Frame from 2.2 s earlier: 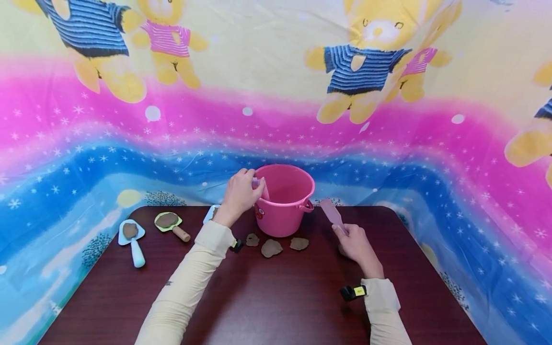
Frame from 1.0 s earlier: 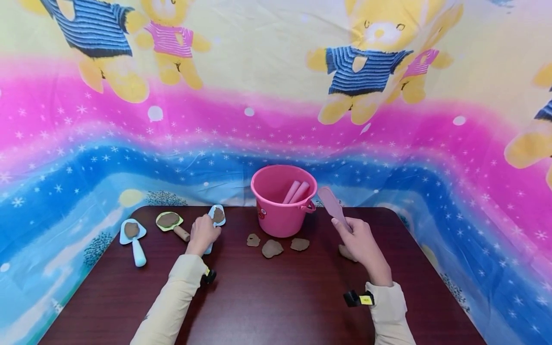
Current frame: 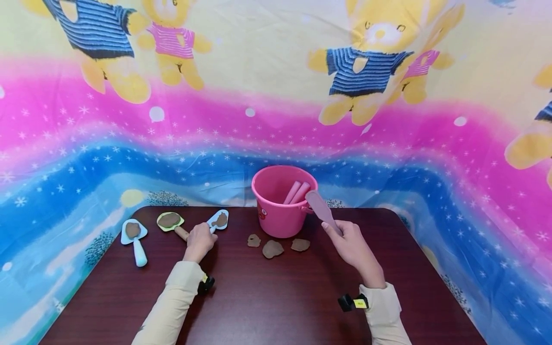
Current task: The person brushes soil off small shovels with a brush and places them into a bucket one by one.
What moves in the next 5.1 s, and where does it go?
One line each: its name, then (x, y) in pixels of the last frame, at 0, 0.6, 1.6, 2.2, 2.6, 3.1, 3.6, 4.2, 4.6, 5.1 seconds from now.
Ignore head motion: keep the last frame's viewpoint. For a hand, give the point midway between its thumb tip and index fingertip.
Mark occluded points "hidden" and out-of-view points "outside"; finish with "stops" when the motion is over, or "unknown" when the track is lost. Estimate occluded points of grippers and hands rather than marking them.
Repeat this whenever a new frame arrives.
pink brush: (323, 211) (316, 214) (295, 223) (275, 235) (269, 237) (271, 237) (272, 237) (275, 234) (277, 233) (279, 232)
light blue shovel with slim handle: (216, 224) (220, 227) (252, 234) stops
left hand: (214, 238) (213, 238) (241, 241) (251, 242) (253, 243) (254, 244) (252, 242) stops
right hand: (328, 230) (321, 233) (302, 243) (280, 255) (276, 259) (276, 257) (276, 255) (282, 256) (284, 254) (289, 253)

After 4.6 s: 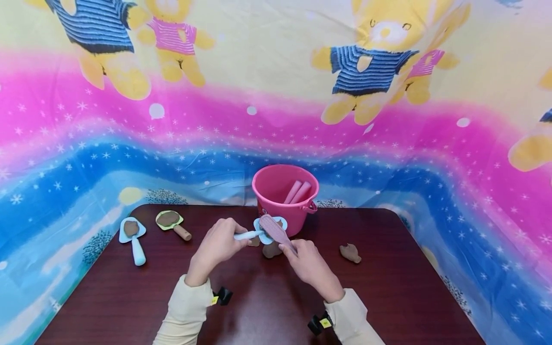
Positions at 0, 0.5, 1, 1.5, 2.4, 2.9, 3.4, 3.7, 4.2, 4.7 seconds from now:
pink brush: (278, 233) (280, 232) (282, 232) (283, 231) (292, 230) (283, 230) (272, 236) (272, 236) (275, 235) (288, 227)
light blue shovel with slim handle: (259, 232) (257, 233) (254, 234) (250, 234) (247, 235) (256, 236) stops
left hand: (252, 241) (250, 240) (246, 241) (243, 242) (237, 242) (249, 243) (255, 244) (256, 243) (255, 242) (251, 241)
right hand: (285, 255) (290, 253) (290, 253) (290, 251) (295, 245) (292, 251) (277, 255) (276, 255) (279, 253) (294, 247)

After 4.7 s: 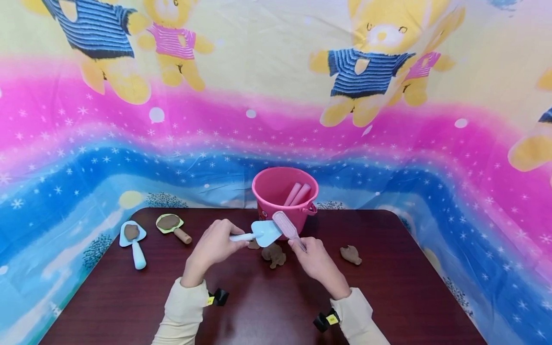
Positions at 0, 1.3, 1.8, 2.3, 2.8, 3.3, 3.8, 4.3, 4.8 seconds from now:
pink brush: (288, 229) (273, 239) (278, 237) (286, 232) (294, 229) (294, 228) (280, 233) (271, 239) (281, 232)
right hand: (294, 249) (277, 257) (284, 257) (293, 253) (298, 249) (298, 249) (286, 256) (277, 259) (290, 255)

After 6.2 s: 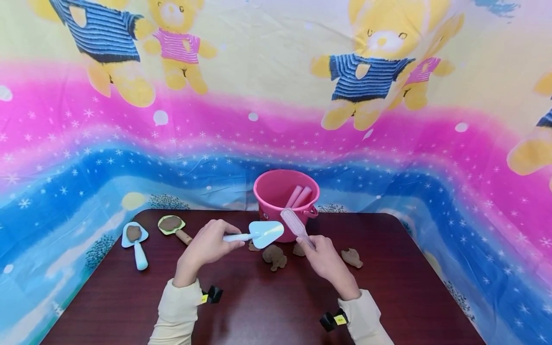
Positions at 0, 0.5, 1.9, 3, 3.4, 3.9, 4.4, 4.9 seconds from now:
pink brush: (297, 226) (298, 225) (298, 224) (277, 233) (276, 233) (279, 230) (288, 225) (298, 221)
left hand: (246, 243) (247, 243) (257, 249) (259, 245) (258, 247) (255, 246) (253, 246) (250, 246)
right hand: (303, 248) (304, 245) (303, 244) (282, 256) (279, 255) (286, 254) (294, 249) (304, 243)

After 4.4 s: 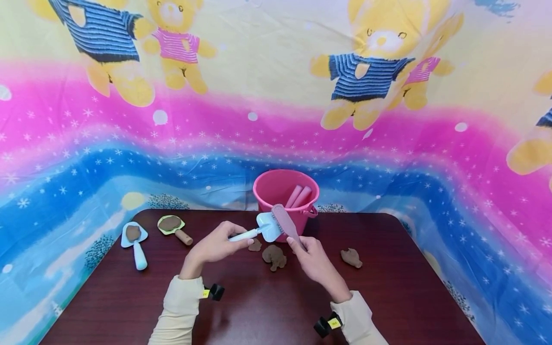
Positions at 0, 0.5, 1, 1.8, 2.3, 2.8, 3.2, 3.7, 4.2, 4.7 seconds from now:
pink brush: (287, 225) (297, 221) (299, 219) (278, 230) (278, 230) (283, 228) (289, 223) (298, 220) (302, 217) (292, 221)
right hand: (294, 248) (303, 243) (306, 242) (284, 255) (284, 255) (289, 251) (296, 248) (304, 243) (310, 240) (300, 246)

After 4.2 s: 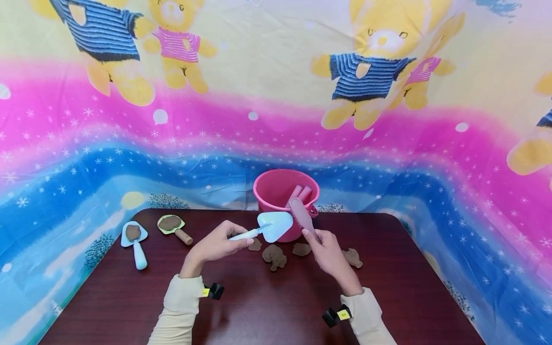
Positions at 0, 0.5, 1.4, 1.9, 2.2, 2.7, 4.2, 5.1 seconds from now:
pink brush: (303, 217) (292, 221) (282, 227) (288, 224) (292, 221) (298, 219) (298, 243) (296, 248)
light blue shovel with slim handle: (261, 229) (262, 230) (261, 230) (259, 230) (257, 230) (258, 229) (265, 193) (271, 196)
left hand: (253, 246) (254, 247) (253, 247) (252, 246) (250, 246) (250, 246) (261, 204) (272, 196)
right hand: (310, 240) (300, 246) (288, 251) (293, 249) (299, 247) (306, 243) (310, 261) (311, 266)

